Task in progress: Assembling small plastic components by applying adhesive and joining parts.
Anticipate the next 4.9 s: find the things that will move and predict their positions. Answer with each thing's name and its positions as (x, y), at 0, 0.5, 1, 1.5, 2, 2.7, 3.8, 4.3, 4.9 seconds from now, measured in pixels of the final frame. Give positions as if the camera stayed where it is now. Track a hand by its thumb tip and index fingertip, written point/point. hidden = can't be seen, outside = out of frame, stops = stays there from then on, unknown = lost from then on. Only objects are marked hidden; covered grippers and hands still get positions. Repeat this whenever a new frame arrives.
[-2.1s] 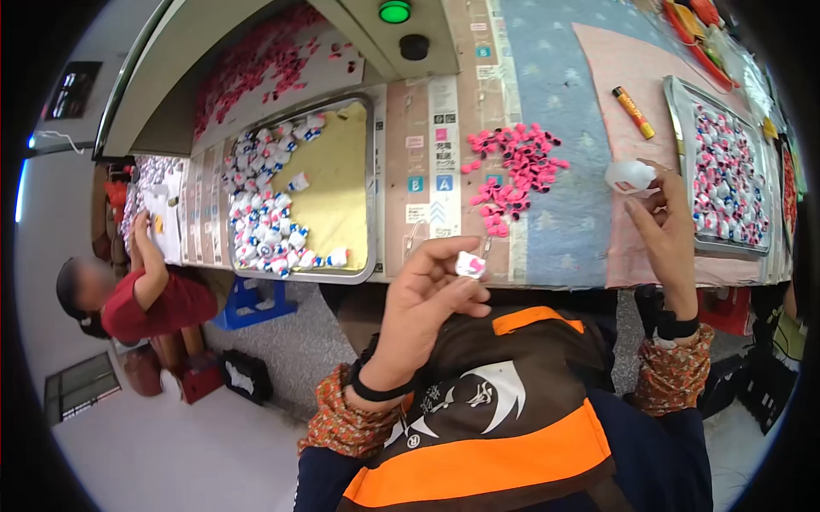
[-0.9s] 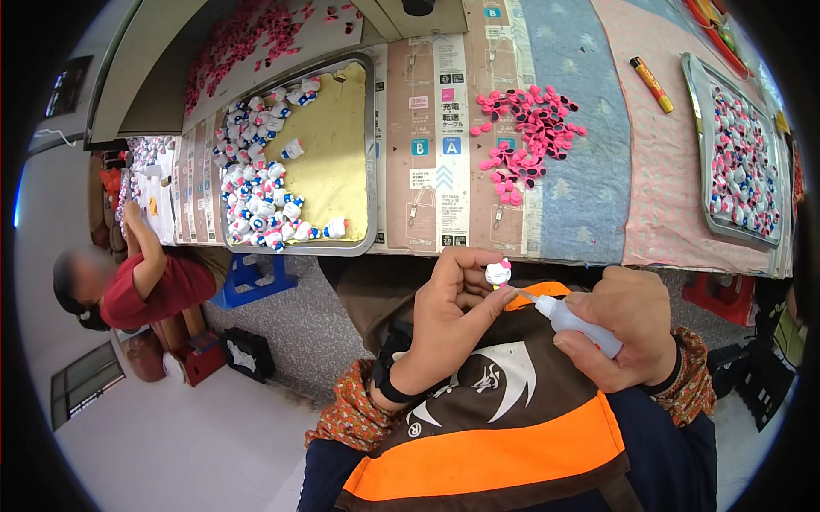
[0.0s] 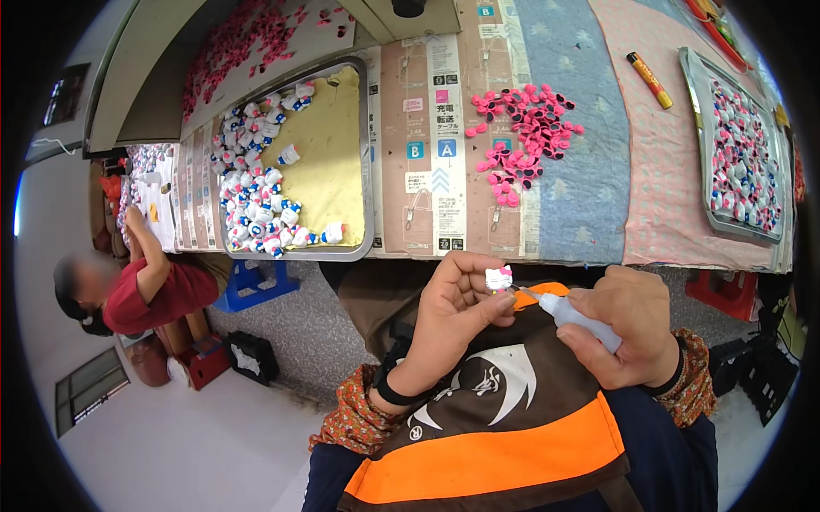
translucent white glue bottle: (584, 324) (597, 307) (656, 136) stops
tiny pink sunglasses: hidden hidden hidden hidden hidden (554, 208) (511, 298) stops
left hand: (509, 296)/(496, 265) (505, 297)/(500, 268) (508, 299)/(506, 258) (495, 285)/(499, 248) (478, 287)/(485, 250) unknown
right hand: (567, 329)/(576, 308) (572, 323)/(586, 296) (653, 147)/(655, 109) (627, 192)/(636, 166) (528, 195)/(519, 181) (560, 215)/(544, 194) (529, 301)/(538, 294) stops

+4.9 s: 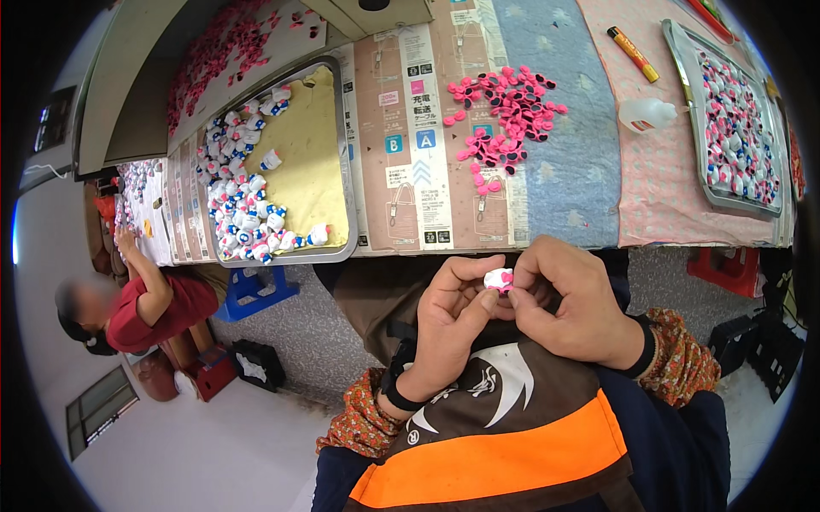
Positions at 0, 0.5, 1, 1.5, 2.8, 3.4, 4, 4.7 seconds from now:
white and blue cat figurine: (498, 280) (500, 286) (502, 286) (504, 287) (512, 295) (506, 289) (514, 282) hidden
tiny pink sunglasses: (502, 291) (503, 294) (506, 295) (508, 295) (512, 303) (506, 289) (514, 278) hidden
left hand: (493, 293)/(497, 260) (492, 294)/(501, 265) (493, 290)/(506, 265) (496, 296)/(496, 271) (498, 304)/(500, 282) (492, 289)/(498, 280) (492, 279)/(503, 276) (438, 253)/(448, 231)
right hand: (519, 294)/(531, 284) (518, 293)/(536, 283) (517, 296)/(530, 285) (515, 296)/(526, 280) (518, 301)/(532, 290) (522, 286)/(530, 284) (527, 274)/(534, 279) (744, 175)/(749, 179)

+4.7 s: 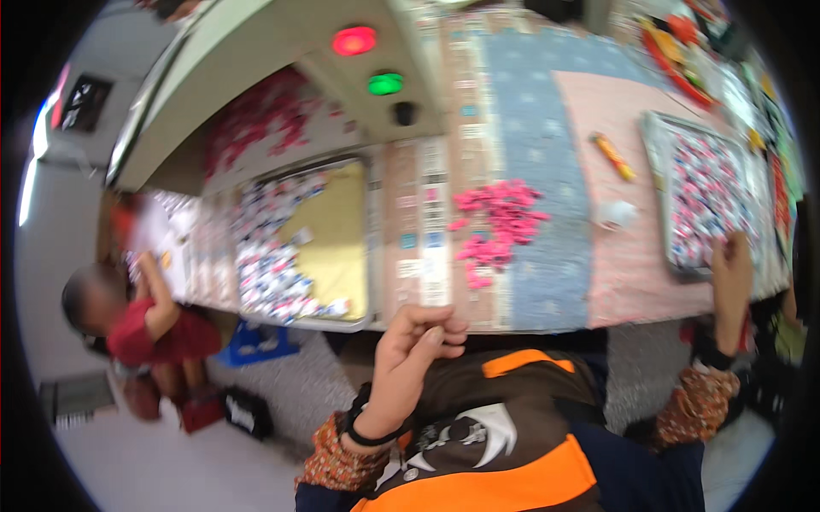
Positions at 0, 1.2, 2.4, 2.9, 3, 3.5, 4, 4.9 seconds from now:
translucent white glue bottle: (616, 215) (625, 220) (545, 383) (551, 379) (553, 377) (549, 376) (548, 380) (621, 212)
white and blue cat figurine: hidden (336, 197) (480, 349) stops
left hand: (435, 331)/(445, 314) (344, 198)/(331, 186) (486, 366)/(478, 334) (487, 366)/(481, 335) (484, 364)/(482, 335) stops
right hand: (716, 241)/(723, 243) (618, 228)/(621, 207) (531, 391)/(538, 370) (534, 387)/(542, 364) (538, 386)/(545, 361) (535, 382)/(542, 359) (532, 386)/(539, 363) (622, 220)/(623, 176)

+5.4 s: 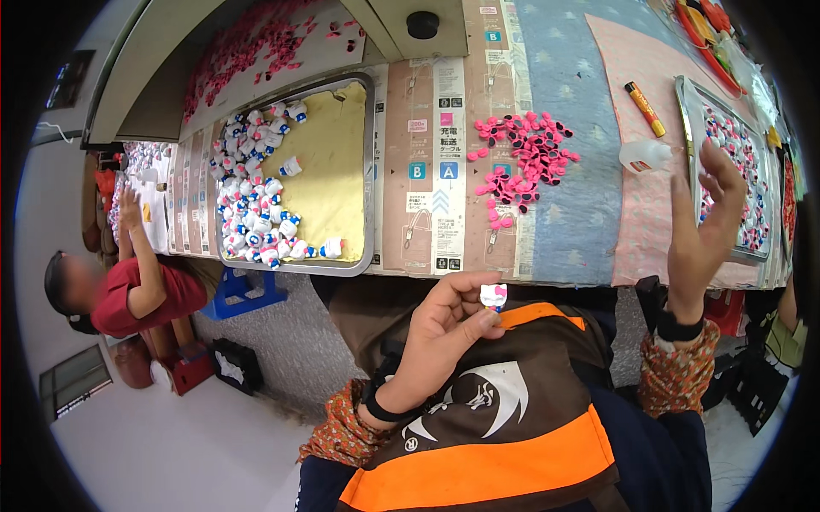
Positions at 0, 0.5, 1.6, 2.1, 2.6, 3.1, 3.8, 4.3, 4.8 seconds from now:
white and blue cat figurine: (493, 296) (496, 294) (499, 296) (502, 297) (503, 303) (505, 309) (501, 309) (509, 309) (510, 309)
left hand: (494, 316)/(494, 278) (494, 313)/(497, 274) (499, 317)/(494, 276) (500, 319)/(496, 282) (498, 319)/(500, 286) (497, 322)/(501, 297) (495, 319)/(497, 294) (503, 325)/(506, 290) (504, 325)/(507, 291)
right hand: (671, 176)/(692, 144) (557, 189)/(559, 179) (523, 308)/(531, 299) (523, 312)/(529, 304) (524, 313)/(536, 303) (523, 317)/(537, 309) (515, 322)/(529, 307) (524, 323)/(536, 312) (525, 322)/(539, 316)

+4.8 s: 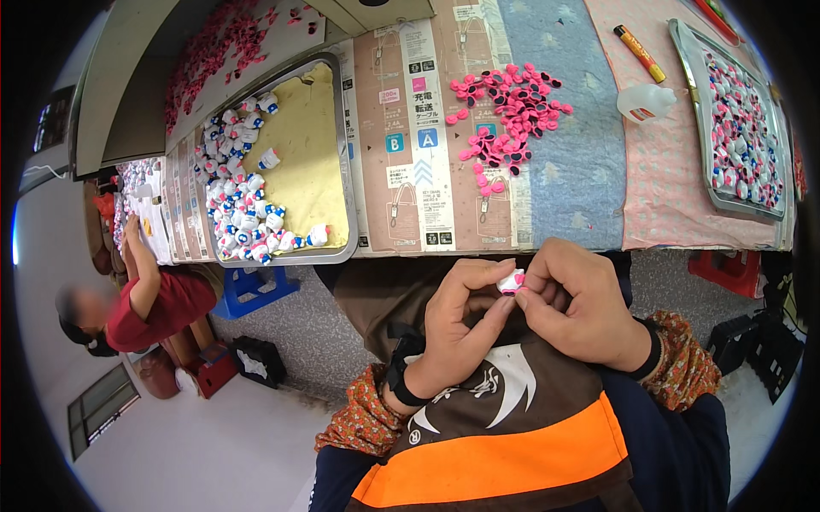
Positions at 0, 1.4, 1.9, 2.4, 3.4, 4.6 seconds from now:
left hand: (507, 300)/(506, 264) (502, 298)/(507, 273) (503, 299)/(505, 273) (504, 307)/(510, 281) (495, 301)/(494, 277) (510, 300)/(510, 263)
right hand: (528, 296)/(543, 289) (523, 295)/(531, 284) (520, 302)/(529, 286) (520, 306)/(539, 290) (518, 303)/(531, 290) (531, 282)/(527, 275)

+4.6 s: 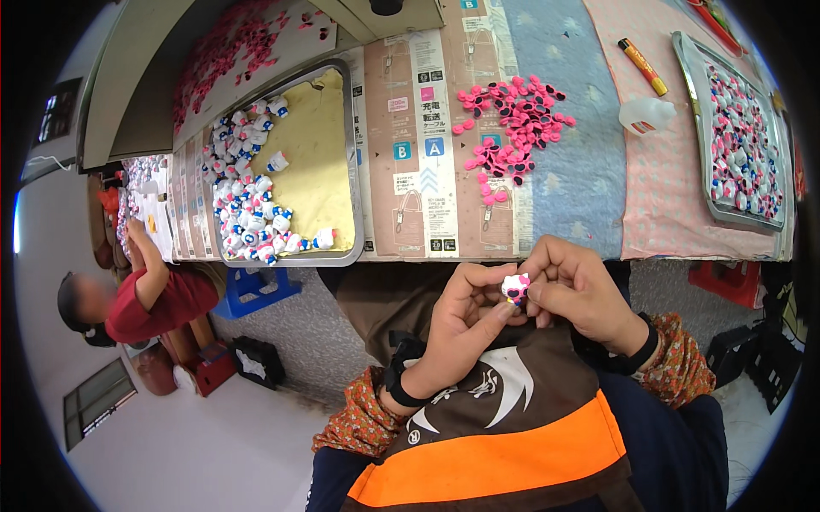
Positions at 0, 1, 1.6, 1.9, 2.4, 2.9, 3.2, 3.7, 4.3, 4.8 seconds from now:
translucent white glue bottle: (646, 115) (646, 115) (646, 115) (646, 115) (646, 115) (646, 115) (646, 115) (645, 116) (647, 242) (606, 332)
white and blue cat figurine: (515, 288) (501, 284) (515, 286) (618, 245) hidden hidden hidden hidden hidden hidden
white and blue cat figurine: (277, 163) (277, 163) (277, 163) (277, 163) (277, 163) (277, 163) (282, 164) (320, 184) (470, 242) (499, 270)
tiny pink sunglasses: (516, 293) (498, 279) hidden hidden hidden hidden hidden hidden hidden hidden
left hand: (511, 306)/(511, 270) (482, 282)/(510, 274) (504, 299)/(507, 271) (534, 291)/(541, 249) (464, 284)/(472, 261) (282, 189)/(279, 171) (282, 173)/(276, 153) (292, 188)/(324, 164) (463, 253)/(479, 215) (505, 296)/(505, 245)
right hand: (531, 289)/(527, 283) (533, 277)/(529, 289) (525, 292)/(537, 290) (628, 247)/(627, 240) (762, 159)/(765, 168) (756, 155)/(757, 142) (684, 158)/(689, 103) (648, 134)/(648, 104) (642, 244)/(628, 192) (588, 340)/(603, 293)

